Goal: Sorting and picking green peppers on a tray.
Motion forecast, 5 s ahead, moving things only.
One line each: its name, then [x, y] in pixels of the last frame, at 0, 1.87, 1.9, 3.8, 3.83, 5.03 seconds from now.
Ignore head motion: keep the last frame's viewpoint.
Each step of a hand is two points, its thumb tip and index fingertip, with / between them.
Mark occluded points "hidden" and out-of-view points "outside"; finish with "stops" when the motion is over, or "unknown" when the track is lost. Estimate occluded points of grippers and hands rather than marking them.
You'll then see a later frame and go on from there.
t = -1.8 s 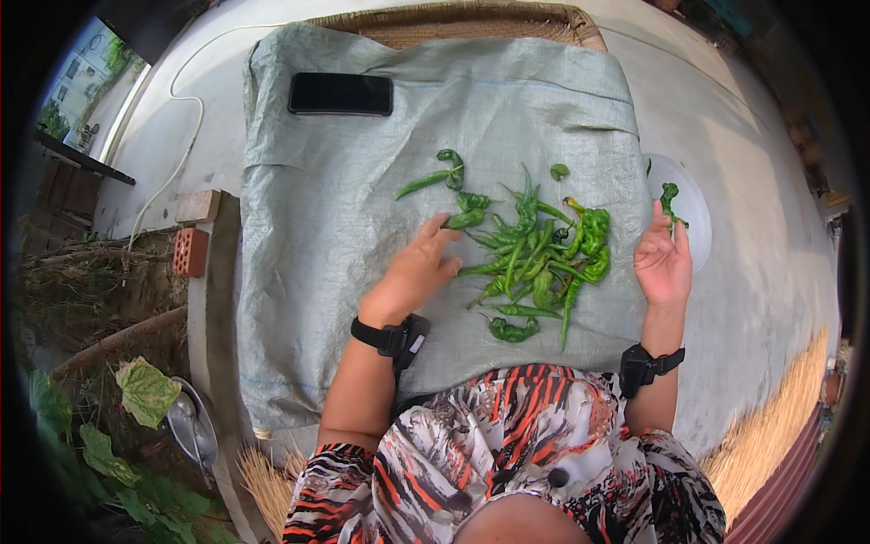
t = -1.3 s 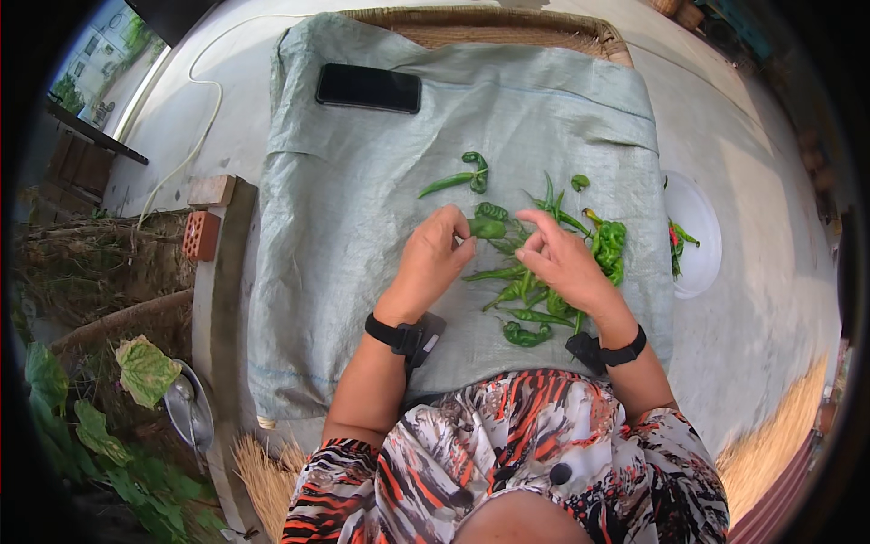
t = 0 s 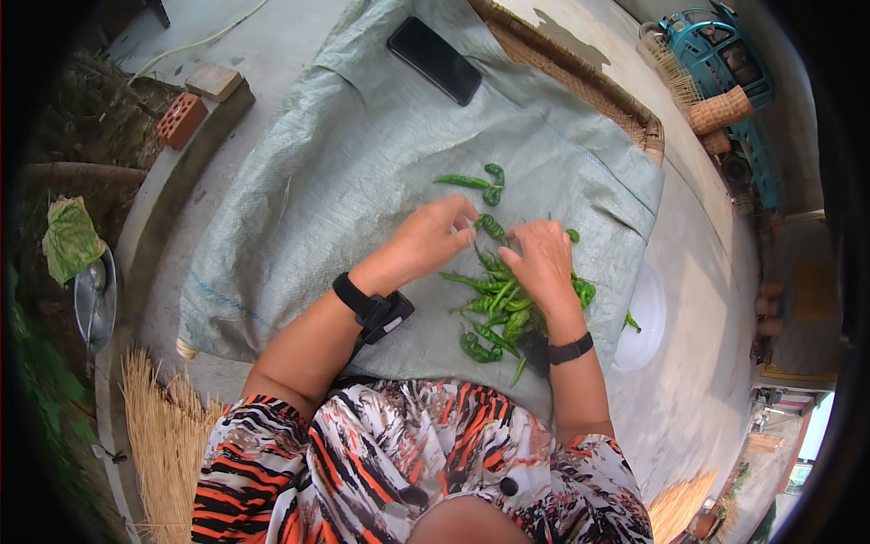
curled dark green pepper: [498, 180] [498, 180] [498, 180] [627, 291] [639, 300] hidden
left hand: [469, 234]/[470, 218] [469, 234]/[466, 214] [468, 229]/[465, 209] [463, 250]/[460, 236] [464, 250]/[461, 236] [429, 226]/[430, 183]
right hand: [506, 249]/[513, 236] [500, 208]/[494, 199] [498, 211]/[493, 203] [644, 284]/[637, 277] [653, 294]/[650, 287] [417, 91]/[458, 48]

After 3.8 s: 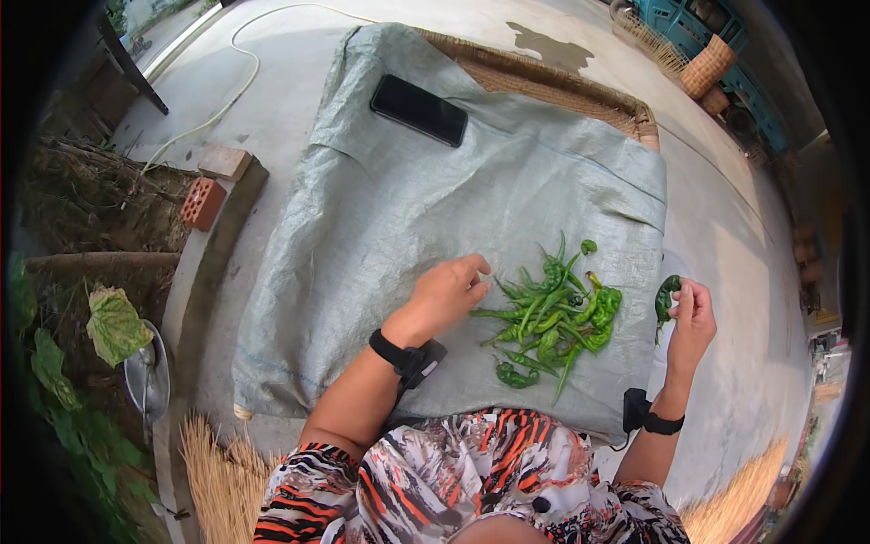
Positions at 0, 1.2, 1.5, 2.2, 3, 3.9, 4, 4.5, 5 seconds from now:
curved smooth green pepper: hidden hidden hidden hidden hidden [545, 310] [545, 312] [507, 298] [498, 265]
straight green pepper: hidden hidden hidden hidden hidden hidden hidden [525, 324] [522, 304]
left hand: [488, 285]/[484, 272] [453, 269]/[445, 229] [456, 260]/[448, 209] [458, 267]/[450, 213] [474, 296]/[482, 265] [513, 340]/[523, 313] [522, 333]/[526, 309] [520, 310]/[519, 310] [510, 294]/[512, 302]
right hand: [678, 285]/[675, 279] [416, 142]/[441, 92] [420, 135]/[443, 79] [416, 139]/[427, 74] [529, 314]/[530, 278] [528, 318]/[529, 297] [526, 318]/[526, 297] [549, 305]/[557, 281] [558, 285]/[543, 309]

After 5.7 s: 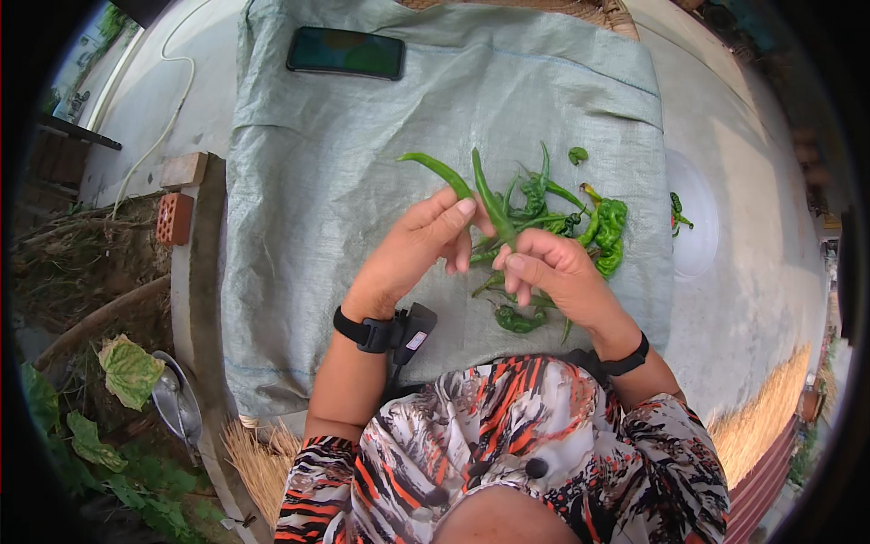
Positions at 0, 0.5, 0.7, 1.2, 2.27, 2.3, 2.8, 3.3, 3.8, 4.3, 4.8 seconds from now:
curved smooth green pepper: [440, 170] [521, 218] [527, 225] [690, 200] hidden hidden hidden hidden hidden hidden hidden
small green pepper: hidden hidden hidden hidden [496, 250] [497, 249] [529, 199] hidden hidden hidden hidden
long green pepper: hidden hidden hidden hidden hidden hidden [490, 253] [502, 242] [511, 218] [676, 177] hidden
left hand: [466, 198]/[487, 213] [489, 236]/[494, 238] [491, 243]/[480, 254] [464, 241]/[464, 231] [484, 250]/[490, 238] [485, 247]/[491, 235] [484, 214]/[491, 197] [462, 257]/[463, 245] [465, 205]/[474, 215] [487, 277]/[496, 249] [487, 248]/[492, 238]
right hand: [514, 259]/[505, 267] [656, 217]/[638, 198] [538, 242]/[533, 204] [677, 209]/[679, 198] [510, 263]/[502, 233] [509, 263]/[502, 231] [524, 234]/[520, 220] [677, 198]/[657, 182] [559, 238]/[548, 255] [684, 206]/[666, 193] [540, 246]/[533, 225]

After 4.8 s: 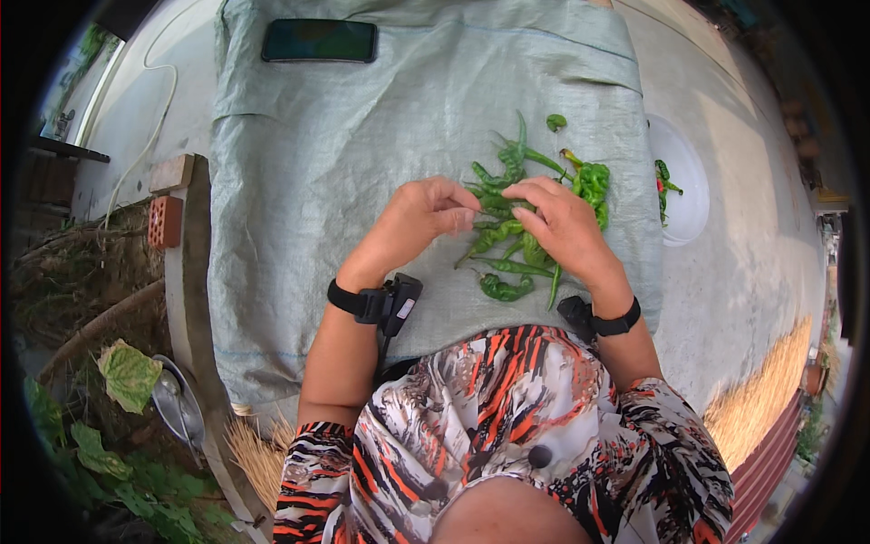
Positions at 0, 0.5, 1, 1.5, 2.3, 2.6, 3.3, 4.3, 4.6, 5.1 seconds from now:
tapered green pepper: [492, 201] [483, 192] [680, 165] hidden hidden hidden hidden hidden hidden hidden
blocky wrinkled green pepper: [593, 181] [593, 181] [593, 181] [594, 165] [528, 200] [673, 163] hidden hidden hidden hidden
thin twisted dark pepper: hidden hidden hidden hidden hidden hidden hidden [609, 139] [658, 166] hidden
long twisted light green pepper: [496, 234] [496, 234] [496, 234] [496, 234] [496, 234] [496, 234] hidden [440, 254] [468, 235] [509, 196]
left hand: [467, 217]/[473, 208] [443, 169]/[457, 169] [476, 242]/[486, 219] [480, 215]/[485, 202] [471, 191]/[463, 200] [470, 201]/[468, 201] [492, 223]/[479, 223] [470, 217]/[459, 212] [453, 245]/[445, 225] [469, 188]/[471, 184]
right hand: [522, 212]/[514, 192] [518, 213]/[515, 196] [669, 167]/[653, 156] [586, 186]/[608, 154] [545, 222]/[523, 199] [673, 165]/[651, 148] [502, 221]/[496, 196] [608, 167]/[587, 164] [670, 172]/[647, 158] [568, 179]/[554, 176]

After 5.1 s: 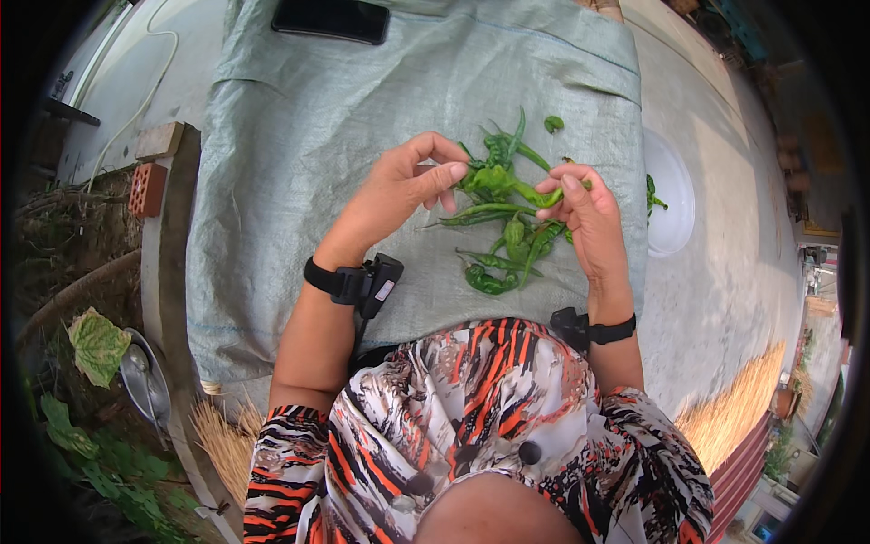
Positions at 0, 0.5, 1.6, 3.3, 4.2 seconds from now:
long twisted light green pepper: [510, 185] [665, 167] hidden hidden hidden
stubby light green pepper: [494, 178] [494, 178] [494, 178] [505, 172] [659, 184]
left hand: [464, 177]/[466, 174] [455, 231]/[460, 215] [459, 205]/[462, 198] [440, 193]/[447, 185] [447, 175]/[447, 170]
right hand: [562, 179]/[547, 175] [711, 200]/[701, 188] [513, 185]/[520, 165] [506, 189]/[516, 161] [657, 189]/[672, 177]

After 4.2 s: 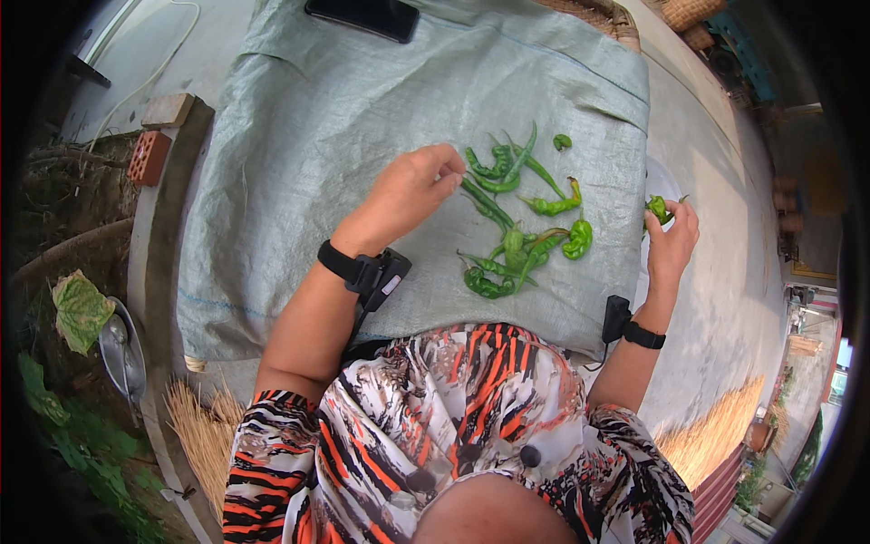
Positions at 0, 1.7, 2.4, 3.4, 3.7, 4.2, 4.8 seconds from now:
long thin green pepper: [487, 203] [471, 206] [642, 187] hidden hidden hidden hidden
bumpy dark green pepper: [500, 185] [500, 185] [500, 185] [483, 213] [485, 213] [487, 196] [612, 198]
left hand: [457, 177]/[458, 172] [430, 207]/[433, 198] [454, 183]/[450, 179] [441, 211]/[447, 186] [467, 209]/[466, 197] [469, 160]/[477, 168] [472, 191]/[475, 186]
right hand: [654, 214]/[669, 204] [497, 220]/[499, 202] [640, 194]/[623, 183] [492, 224]/[490, 205] [487, 223]/[484, 199] [479, 215]/[482, 180] [608, 213]/[615, 185]

